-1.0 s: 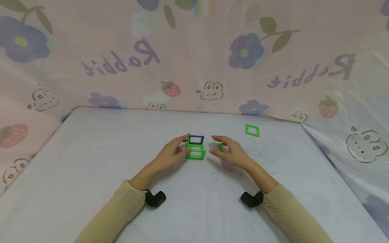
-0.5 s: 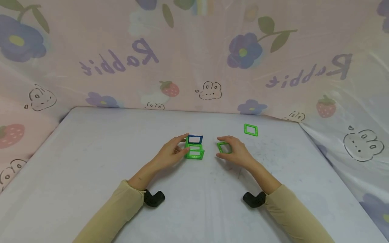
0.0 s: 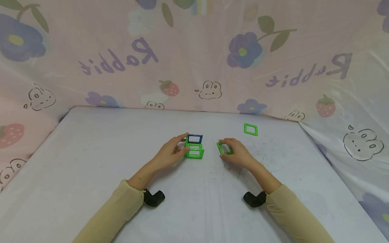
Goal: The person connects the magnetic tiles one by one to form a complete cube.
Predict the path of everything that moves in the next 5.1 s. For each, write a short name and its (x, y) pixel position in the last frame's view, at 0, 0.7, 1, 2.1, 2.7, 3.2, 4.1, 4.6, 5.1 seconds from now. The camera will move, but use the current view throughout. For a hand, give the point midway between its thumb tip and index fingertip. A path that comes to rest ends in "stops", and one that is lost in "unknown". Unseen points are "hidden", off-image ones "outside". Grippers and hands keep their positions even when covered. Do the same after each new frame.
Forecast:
green square magnetic tile: (225, 148) (225, 149) (226, 148) (220, 143) (217, 142) (212, 142) (207, 144) (204, 145) (204, 145)
right hand: (223, 148) (223, 149) (223, 148) (219, 139) (218, 139) (213, 139) (208, 142) stops

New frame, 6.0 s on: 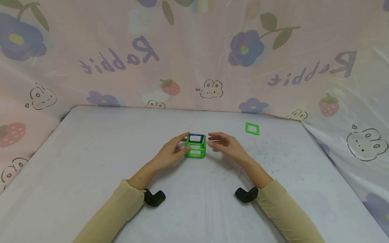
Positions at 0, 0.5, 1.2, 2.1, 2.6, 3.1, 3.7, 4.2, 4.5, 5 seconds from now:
right hand: (211, 140) (219, 136) (235, 130) (248, 127) (255, 127) (255, 125) (251, 127) (250, 129) stops

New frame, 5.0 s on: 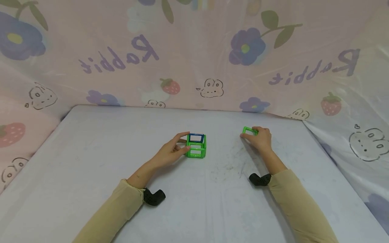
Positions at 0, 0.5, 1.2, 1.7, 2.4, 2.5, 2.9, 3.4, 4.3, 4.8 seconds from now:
green square magnetic tile: (250, 132) (249, 135) (242, 136) (234, 137) (227, 137) (226, 137) (223, 137) (219, 137) (215, 135) (212, 135)
right hand: (251, 131) (250, 135) (241, 136) (234, 137) (225, 136) (224, 136) (220, 137) (217, 136) (213, 134) (209, 134)

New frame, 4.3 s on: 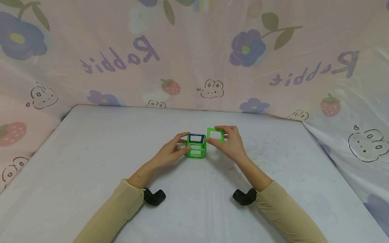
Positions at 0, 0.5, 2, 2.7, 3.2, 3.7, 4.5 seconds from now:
green square magnetic tile: (215, 135) (212, 136) (201, 138) (197, 138) stops
right hand: (213, 134) (209, 135) (197, 138) (194, 139) (194, 139) (201, 140) (201, 141)

